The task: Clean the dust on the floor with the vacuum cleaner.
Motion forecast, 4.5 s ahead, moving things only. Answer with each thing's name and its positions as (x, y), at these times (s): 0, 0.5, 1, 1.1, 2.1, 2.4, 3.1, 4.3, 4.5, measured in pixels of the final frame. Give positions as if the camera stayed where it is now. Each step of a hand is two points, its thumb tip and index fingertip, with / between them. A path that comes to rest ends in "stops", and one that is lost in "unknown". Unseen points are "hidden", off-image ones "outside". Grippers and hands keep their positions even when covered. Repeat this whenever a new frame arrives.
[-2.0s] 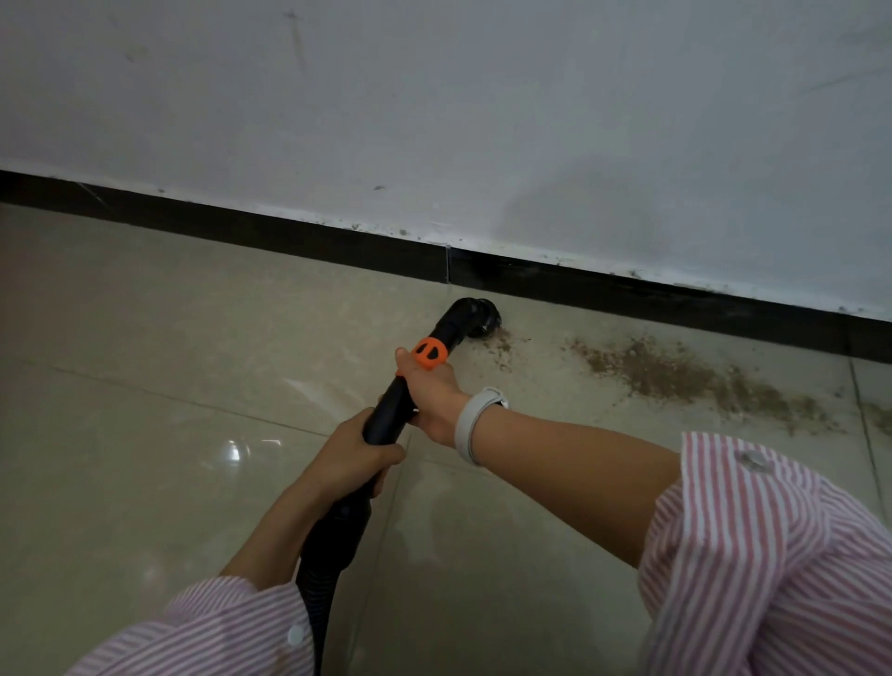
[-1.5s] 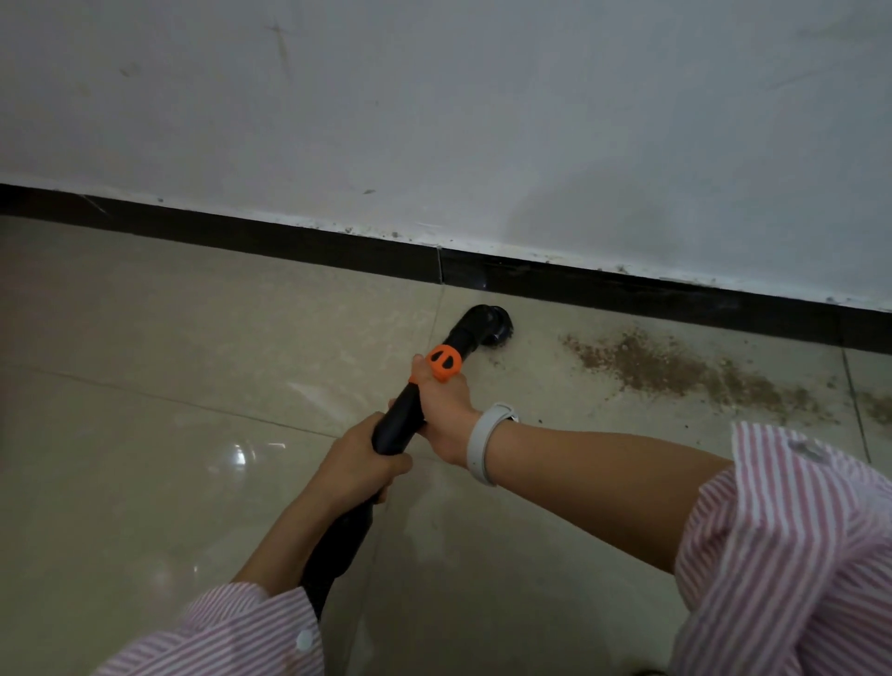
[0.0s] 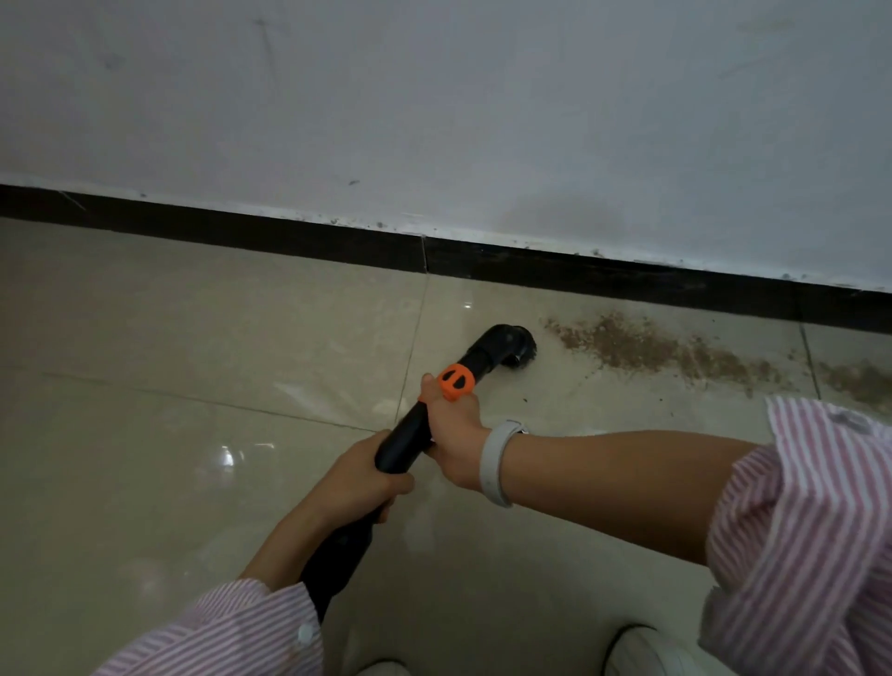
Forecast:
black vacuum wand with orange ring: (414, 428) (278, 460) (474, 448) (497, 454) (483, 508) (480, 434) (485, 405) (699, 398) (731, 393)
left hand: (405, 485)/(406, 461) (277, 522)/(278, 494) (462, 504)/(460, 483) (481, 505)/(483, 482) (484, 574)/(477, 543) (496, 486)/(483, 469) (512, 432)/(495, 431) (711, 434)/(689, 419) (743, 427)/(717, 412)
right hand: (423, 378)/(440, 392) (274, 410)/(293, 421) (477, 402)/(486, 412) (501, 407)/(508, 419) (490, 454)/(492, 464) (479, 382)/(490, 394) (471, 346)/(501, 351) (707, 353)/(700, 360) (741, 350)/(732, 356)

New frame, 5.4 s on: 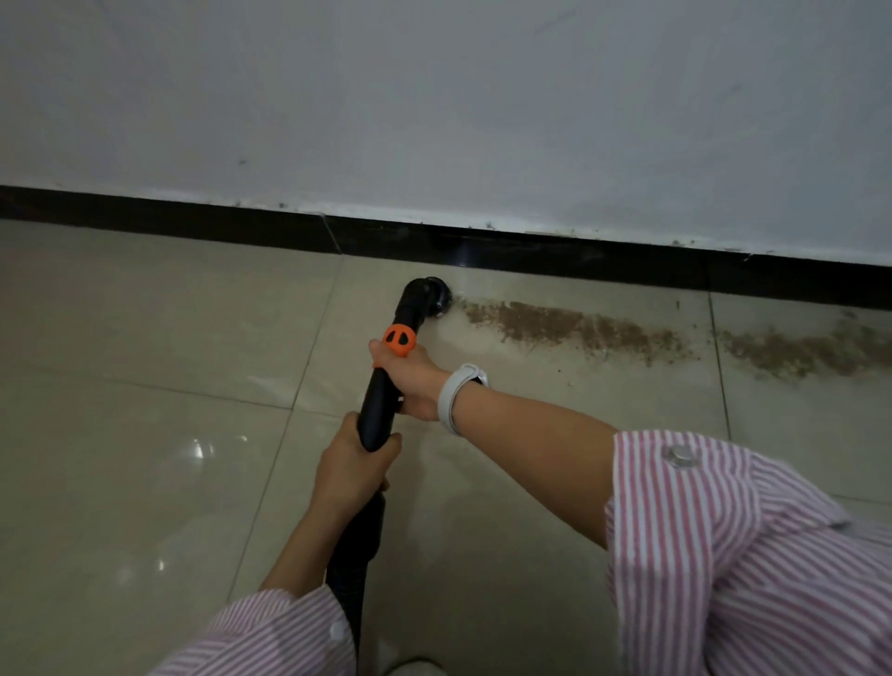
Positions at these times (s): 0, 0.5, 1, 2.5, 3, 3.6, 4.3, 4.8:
black vacuum wand with orange ring: (381, 403) (443, 406) (526, 396) (667, 379) (523, 382) (359, 400) (450, 420) (534, 423)
left hand: (399, 436)/(384, 427) (452, 443)/(436, 433) (528, 433)/(512, 421) (651, 409)/(635, 394) (521, 421)/(502, 412) (370, 437)/(351, 427) (449, 465)/(430, 452) (534, 466)/(517, 449)
right hand: (366, 342)/(386, 353) (435, 352)/(447, 364) (527, 345)/(526, 360) (671, 337)/(658, 347) (526, 342)/(526, 349) (345, 347)/(357, 357) (447, 371)/(450, 385) (536, 371)/(534, 387)

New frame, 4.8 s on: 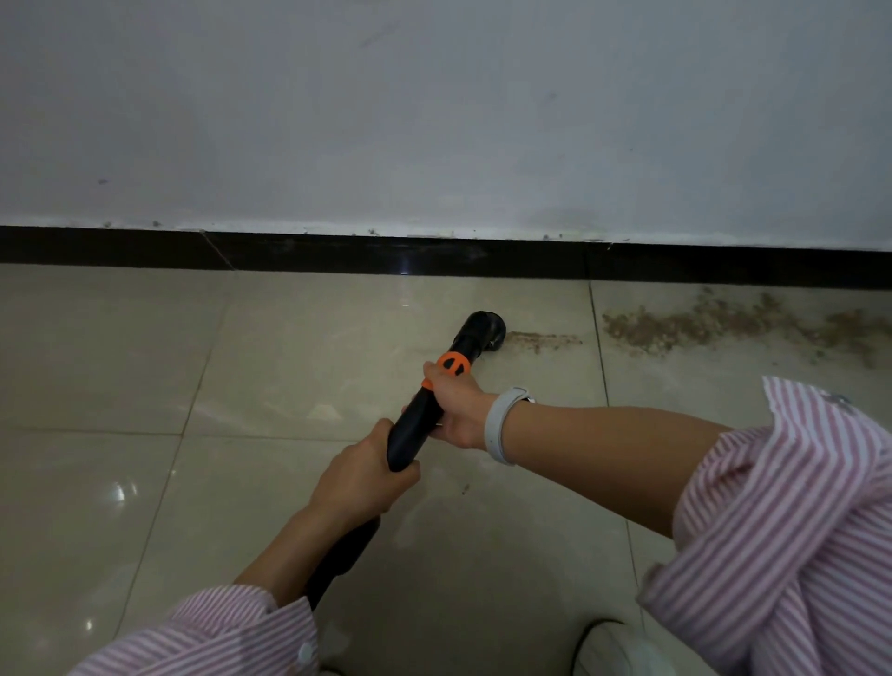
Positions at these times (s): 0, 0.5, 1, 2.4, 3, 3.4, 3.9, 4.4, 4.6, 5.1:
black vacuum wand with orange ring: (418, 420) (493, 401) (480, 387) (376, 434) (469, 415) (452, 417) (248, 510) (412, 477) (346, 494) (219, 539)
left hand: (415, 462)/(399, 447) (487, 438)/(475, 424) (480, 428)/(466, 413) (377, 477)/(374, 460) (463, 455)/(449, 442) (439, 461)/(428, 445) (244, 565)/(226, 553) (391, 523)/(377, 506) (324, 542)/(308, 526) (196, 604)/(182, 586)
right hand: (419, 369)/(422, 385) (500, 353)/(504, 371) (491, 338)/(493, 351) (381, 384)/(383, 396) (482, 371)/(477, 381) (459, 376)/(459, 382) (266, 465)/(267, 465) (427, 434)/(422, 439) (361, 453)/(357, 458) (237, 491)/(234, 501)

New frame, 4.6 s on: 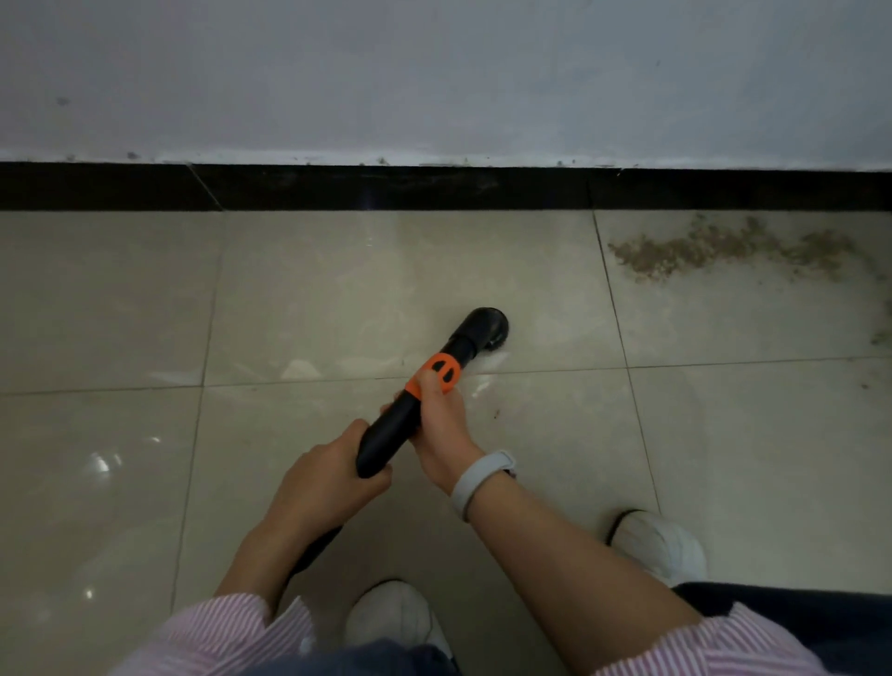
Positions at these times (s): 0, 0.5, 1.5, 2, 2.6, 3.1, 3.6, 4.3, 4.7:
black vacuum wand with orange ring: (399, 422) (283, 473) (572, 289) (637, 257) (637, 305) (703, 289) (696, 285) (787, 284) (765, 267)
left hand: (385, 467)/(367, 454) (272, 533)/(254, 519) (591, 314)/(563, 308) (667, 273)/(638, 272) (663, 320)/(641, 323) (706, 326)/(689, 308) (702, 307)/(676, 290) (767, 325)/(774, 286) (780, 287)/(748, 267)
right hand: (407, 383)/(404, 388) (293, 428)/(292, 437) (578, 251)/(573, 259) (624, 226)/(620, 235) (611, 266)/(603, 273) (696, 258)/(702, 260) (690, 257)/(690, 261) (790, 254)/(792, 258) (771, 235)/(764, 240)

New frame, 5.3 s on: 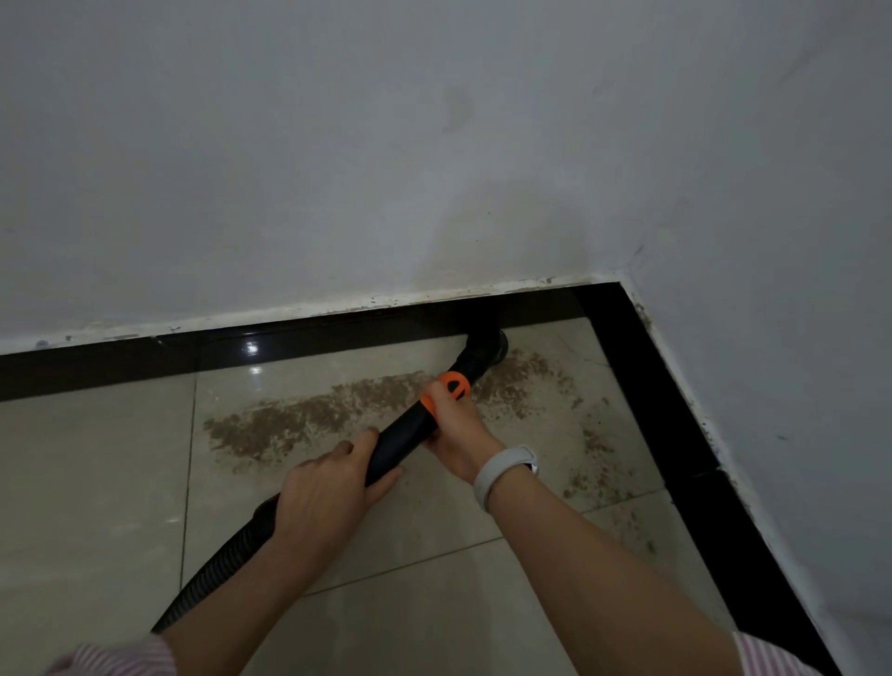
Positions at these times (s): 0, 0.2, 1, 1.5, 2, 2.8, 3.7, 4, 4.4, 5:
black vacuum wand with orange ring: (406, 435) (443, 423) (526, 408) (378, 462) (31, 621) outside (33, 602) (56, 594) (80, 588) (156, 571)
left hand: (405, 478)/(377, 454) (446, 443)/(422, 414) (515, 432)/(503, 383) (356, 507)/(342, 470) outside outside (26, 648)/outside (56, 637)/(34, 670) (83, 627)/(56, 662) (162, 604)/(142, 634)
right hand: (421, 393)/(426, 398) (460, 378)/(461, 384) (535, 367)/(532, 374) (392, 412)/(401, 419) (32, 541)/(91, 531) outside/(46, 536) (52, 502)/(122, 504) (82, 497)/(143, 499) (94, 489)/(158, 494) (175, 479)/(224, 481)

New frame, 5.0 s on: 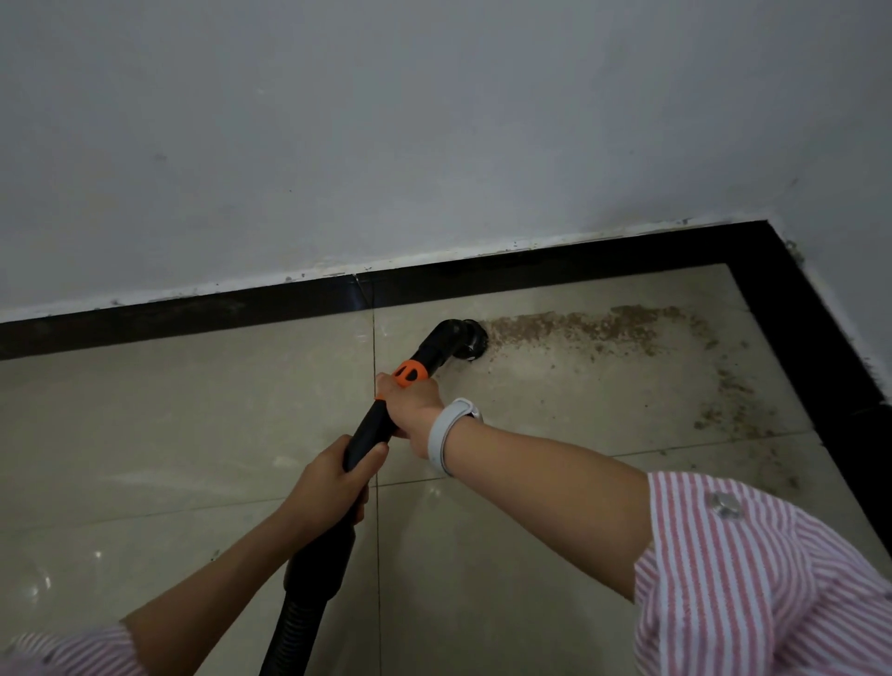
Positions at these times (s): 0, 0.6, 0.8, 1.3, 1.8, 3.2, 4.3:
black vacuum wand with orange ring: (372, 431) (398, 419) (406, 405) (428, 406) (458, 393) (649, 367) (440, 411)
left hand: (386, 444)/(373, 462) (412, 434)/(399, 449) (420, 419)/(405, 436) (444, 419)/(429, 433) (476, 402)/(460, 414) (666, 381)/(636, 385) (445, 429)/(419, 414)
right hand: (378, 373)/(403, 385) (405, 365)/(430, 378) (407, 350)/(430, 366) (437, 353)/(456, 367) (466, 339)/(483, 354) (663, 325)/(661, 339) (468, 371)/(467, 381)

